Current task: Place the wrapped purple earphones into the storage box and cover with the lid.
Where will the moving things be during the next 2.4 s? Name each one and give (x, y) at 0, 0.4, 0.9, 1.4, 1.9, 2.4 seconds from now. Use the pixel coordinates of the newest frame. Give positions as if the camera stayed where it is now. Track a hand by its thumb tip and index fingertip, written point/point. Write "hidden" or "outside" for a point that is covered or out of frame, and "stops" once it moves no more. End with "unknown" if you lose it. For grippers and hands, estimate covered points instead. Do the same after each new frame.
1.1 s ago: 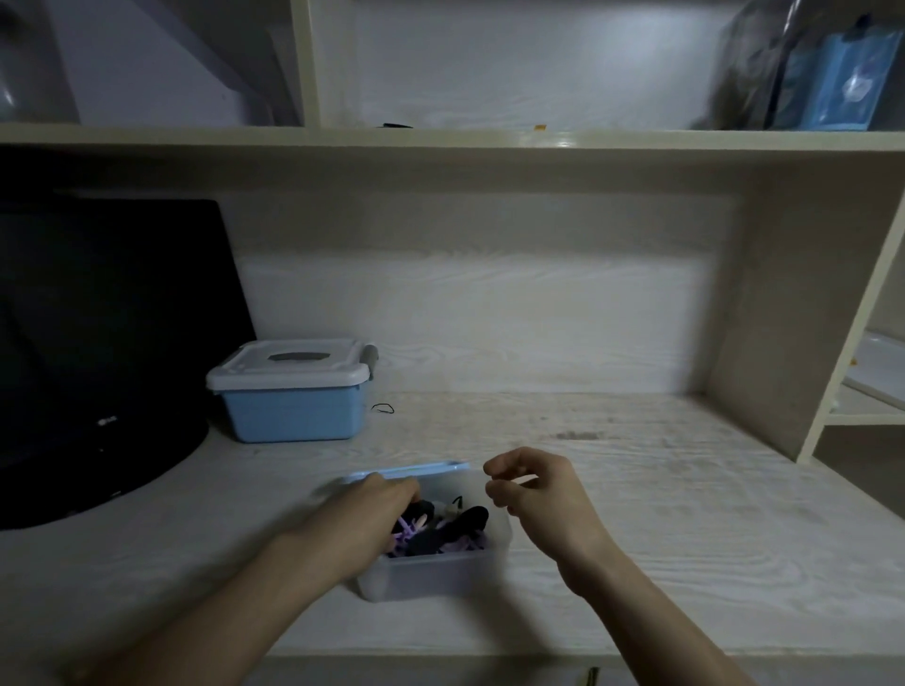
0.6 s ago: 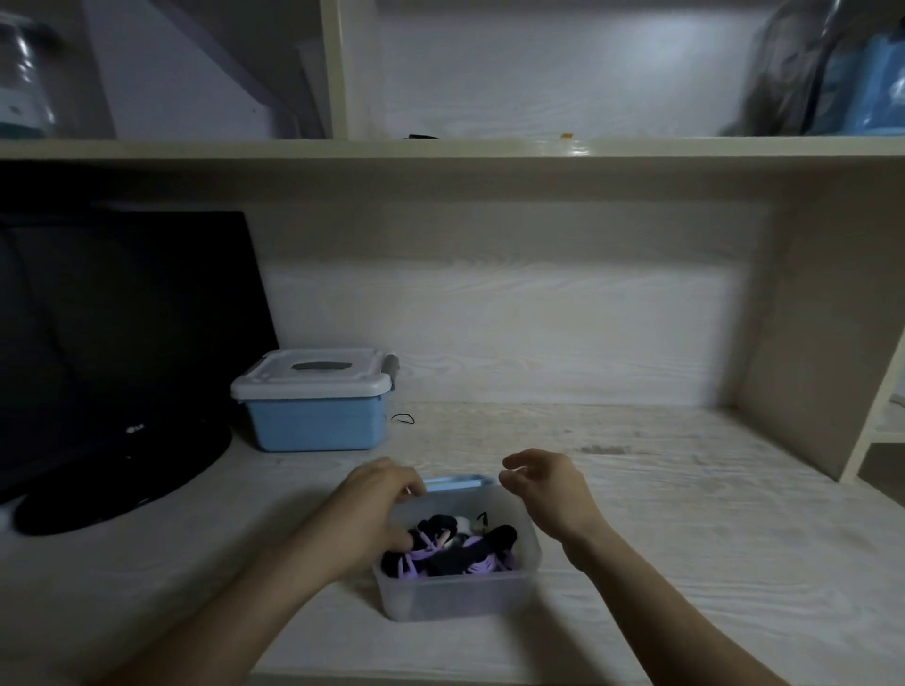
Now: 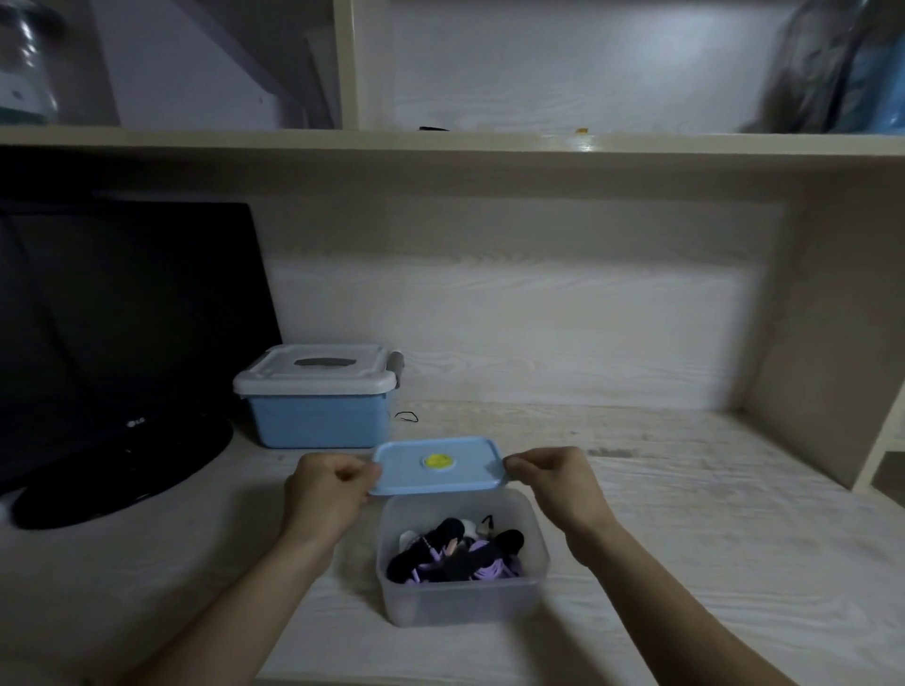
light blue lid with yellow valve: (438, 464) (460, 504) (461, 528) (461, 538) stops
left hand: (382, 472)/(381, 483) (394, 508)/(383, 502) (398, 540)/(388, 539) (398, 554)/(389, 551) (393, 553)/(394, 516) (398, 537)/(400, 491)
right hand: (512, 466)/(501, 469) (536, 513)/(535, 512) (531, 528)/(538, 527) (542, 542)/(545, 550) (539, 548)/(530, 511) (538, 538)/(519, 488)

